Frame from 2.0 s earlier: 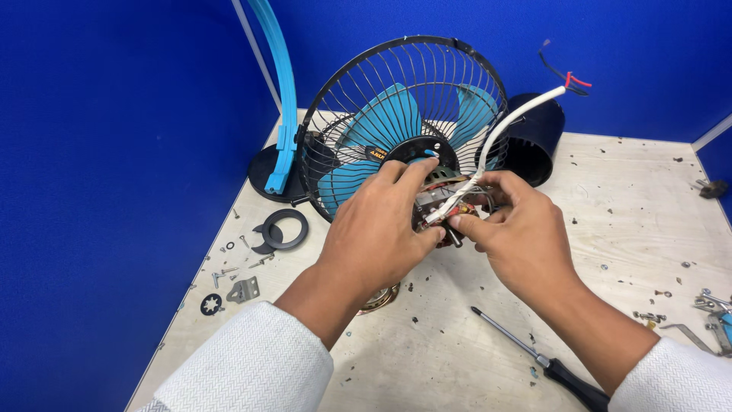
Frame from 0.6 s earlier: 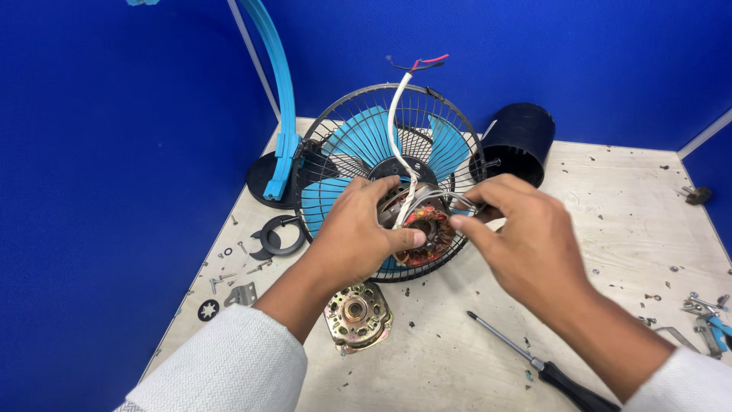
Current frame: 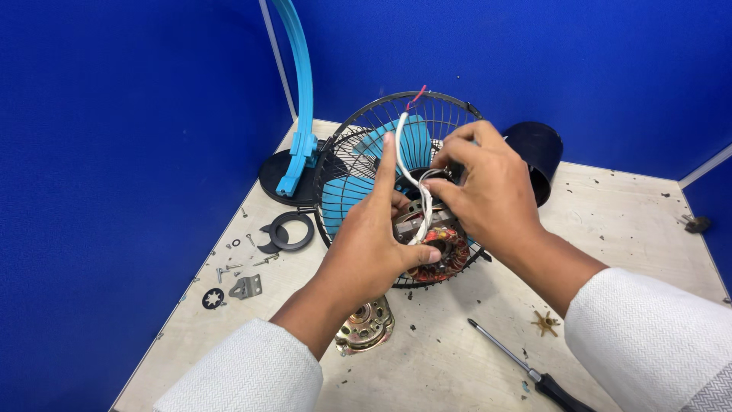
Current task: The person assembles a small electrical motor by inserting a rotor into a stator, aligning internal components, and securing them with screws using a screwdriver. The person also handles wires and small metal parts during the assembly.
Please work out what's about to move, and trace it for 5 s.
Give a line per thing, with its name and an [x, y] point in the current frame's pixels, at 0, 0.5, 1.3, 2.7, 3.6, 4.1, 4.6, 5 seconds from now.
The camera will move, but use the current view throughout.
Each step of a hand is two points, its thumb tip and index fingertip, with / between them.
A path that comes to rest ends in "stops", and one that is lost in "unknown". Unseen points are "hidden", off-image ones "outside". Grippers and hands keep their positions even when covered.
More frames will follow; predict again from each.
fan cage with blue blades: [403, 185] [410, 181] [411, 185] [413, 239] [396, 221] [398, 223] [390, 229] [394, 232]
copper-wound motor stator with white cable: [435, 246] [435, 246] [433, 244] [438, 269] [427, 253] [428, 247] [420, 248] [425, 252]
long metal screw: hidden hidden hidden hidden hidden hidden [678, 285] [587, 227]
left hand: [440, 260]/[392, 139] [434, 254]/[422, 187] [431, 252]/[414, 192] [426, 275]/[413, 231] [418, 256]/[405, 213] [420, 247]/[404, 211] [412, 247]/[392, 209] [417, 249]/[397, 215]
right hand: [428, 186]/[441, 164] [419, 183]/[427, 178] [439, 259]/[449, 206] [572, 280]/[569, 261] [678, 326]/[679, 311] [676, 324]/[677, 317] [687, 282]/[679, 279] [604, 227]/[599, 215]

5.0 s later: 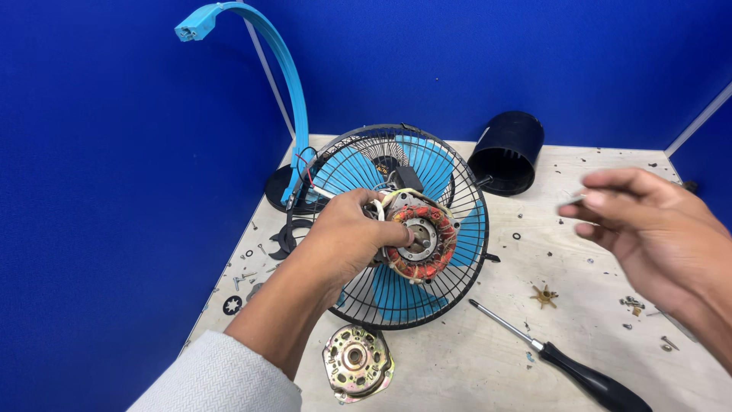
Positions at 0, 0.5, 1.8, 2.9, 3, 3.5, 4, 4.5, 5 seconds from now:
fan cage with blue blades: [389, 224] [384, 229] [409, 182] [385, 205] [388, 206] [394, 204] [394, 193] [391, 191] [393, 198]
copper-wound motor stator with white cable: [420, 239] [423, 248] [439, 244] [411, 258] [411, 258] [412, 261] [423, 266] stops
long metal screw: [575, 200] [436, 199] hidden hidden hidden hidden hidden hidden hidden
small metal nut: hidden hidden hidden [592, 260] [593, 266] [558, 236] [424, 222] hidden hidden
left hand: [410, 236]/[392, 209] [413, 247]/[406, 213] [439, 247]/[429, 200] [415, 253]/[402, 222] [414, 252]/[402, 222] [415, 259]/[406, 224] [427, 275]/[404, 231] [425, 279]/[407, 235] [428, 278]/[412, 236]
right hand: [591, 198]/[585, 188] [426, 201]/[427, 180] [446, 213]/[447, 203] [599, 272]/[604, 264] [598, 275]/[603, 270] [555, 237]/[554, 241] [427, 217]/[427, 223] [426, 225]/[427, 235] [424, 223]/[425, 235]

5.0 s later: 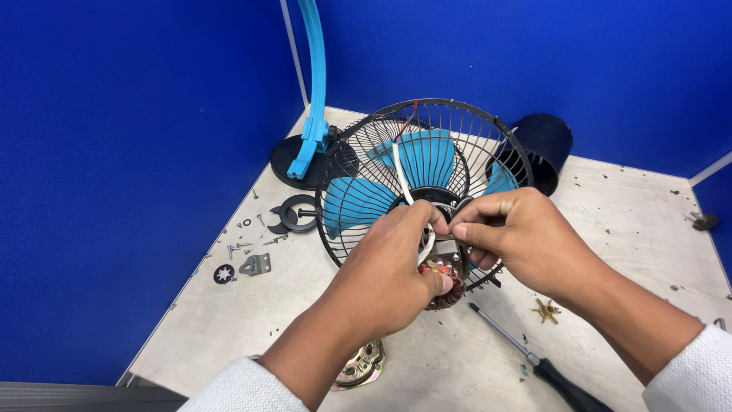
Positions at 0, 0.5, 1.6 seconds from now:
fan cage with blue blades: [424, 195] [427, 194] [440, 195]
right hand: [449, 225]/[447, 238] [455, 246]/[448, 237] [456, 271]/[454, 246]

